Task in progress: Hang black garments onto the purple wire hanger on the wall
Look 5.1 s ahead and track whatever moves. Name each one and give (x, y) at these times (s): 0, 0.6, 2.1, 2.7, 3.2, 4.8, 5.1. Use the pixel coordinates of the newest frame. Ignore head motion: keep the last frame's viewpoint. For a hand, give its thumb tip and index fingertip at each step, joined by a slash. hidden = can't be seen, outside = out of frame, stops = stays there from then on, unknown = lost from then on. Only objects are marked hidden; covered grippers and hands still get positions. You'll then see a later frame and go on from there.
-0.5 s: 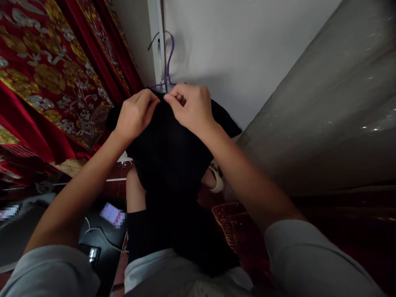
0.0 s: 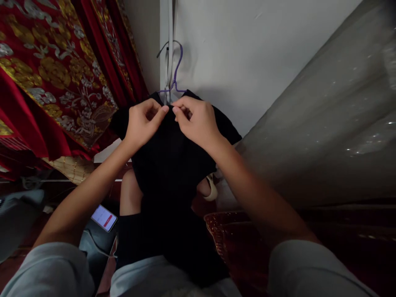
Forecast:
black dress: (172, 157) (172, 160) (168, 191) (183, 171) (174, 165) (187, 149) (200, 132)
purple wire hanger: (174, 85) (174, 85) (174, 85) (174, 85) (174, 85) (174, 85) (213, 30)
left hand: (170, 104)/(163, 114) (171, 114)/(165, 121) (151, 143)/(148, 152) (167, 173)/(175, 169) (132, 161)/(129, 163) (151, 94)/(143, 108) (148, 64)/(152, 61)
right hand: (169, 108)/(171, 111) (166, 113)/(169, 116) (175, 152)/(172, 155) (181, 136)/(183, 131) (183, 123)/(182, 127) unknown

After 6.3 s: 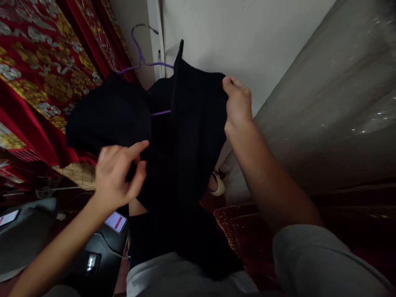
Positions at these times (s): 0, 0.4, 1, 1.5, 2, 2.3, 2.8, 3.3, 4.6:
black dress: (167, 169) (174, 145) (180, 161) (178, 159) (176, 158) (176, 157) (170, 152) (176, 156) (168, 154)
purple wire hanger: (129, 99) (137, 69) (161, 87) stops
left hand: (141, 164)/(144, 140) (162, 162)/(163, 142) (171, 183)/(164, 172) (173, 184)/(174, 183) (174, 186)/(170, 185) (173, 186)/(162, 187) (184, 180)/(180, 174) (173, 108)/(175, 113) unknown

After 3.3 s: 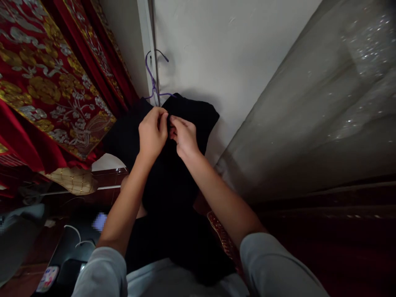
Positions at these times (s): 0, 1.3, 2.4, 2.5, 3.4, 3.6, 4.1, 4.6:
black dress: (168, 161) (161, 158) (177, 164) (170, 168) (162, 171) (166, 171) (176, 157) (172, 154)
right hand: (169, 116)/(169, 120) (165, 158)/(169, 169) (175, 116)/(171, 117) (164, 116)/(165, 122) (176, 137)/(176, 142) (183, 132)/(180, 127) unknown

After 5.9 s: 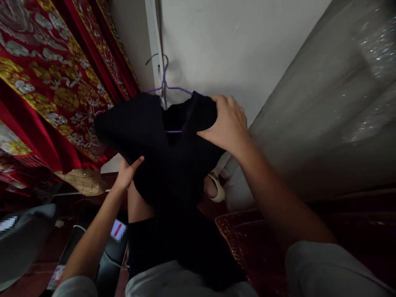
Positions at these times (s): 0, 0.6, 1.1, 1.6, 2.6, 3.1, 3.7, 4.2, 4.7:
black dress: (167, 161) (160, 167) (179, 164) (173, 159) (170, 152) (174, 176) (192, 174) (186, 175) (186, 174)
purple wire hanger: (164, 85) (170, 97) stops
left hand: (139, 155)/(139, 152) (135, 183)/(128, 182) (181, 192)/(182, 184) (180, 187)/(183, 190) unknown
right hand: (199, 129)/(210, 100) (171, 178)/(173, 178) (177, 180)/(188, 195) (174, 165)/(173, 173) (174, 153)/(176, 163) (175, 173)/(180, 171) (187, 131)/(185, 124) (197, 136)/(201, 136) (203, 135)/(212, 133)

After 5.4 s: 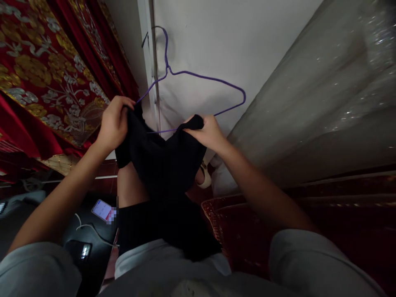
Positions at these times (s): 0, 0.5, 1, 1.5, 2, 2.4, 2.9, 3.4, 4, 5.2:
black dress: (166, 165) (181, 141) (180, 140) (178, 130) (134, 188) (157, 156) (163, 147) (166, 147) (164, 148) (163, 143)
purple wire hanger: (168, 71) (168, 71) (168, 71) (164, 35) (91, 141) (105, 100) (143, 74) stops
left hand: (134, 109)/(133, 107) (127, 94)/(131, 96) (122, 103)/(121, 107) (131, 71)/(136, 70) (107, 147)/(107, 148) (100, 103)/(88, 86) (152, 162)/(151, 158) (167, 176)/(148, 160) (156, 176)/(158, 174) (174, 178)/(178, 178)

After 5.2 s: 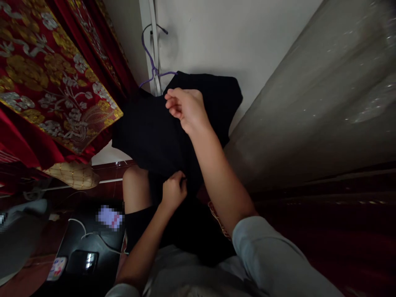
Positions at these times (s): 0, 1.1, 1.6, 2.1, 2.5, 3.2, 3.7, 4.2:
black dress: (170, 144) (172, 151) (179, 162) (185, 177) (171, 166) (167, 165) (175, 146) (180, 148)
left hand: (182, 181)/(186, 180) (118, 123)/(122, 125) (152, 144)/(154, 146) (164, 179)/(159, 181) (128, 167)/(127, 173) (115, 110)/(123, 99) (102, 91)/(107, 94) (122, 98)/(120, 95)
right hand: (166, 85)/(166, 99) (160, 142)/(166, 146) (173, 163)/(172, 147) (186, 143)/(184, 146) (184, 118)/(185, 116) (187, 123)/(190, 118) (217, 95)/(217, 96) unknown

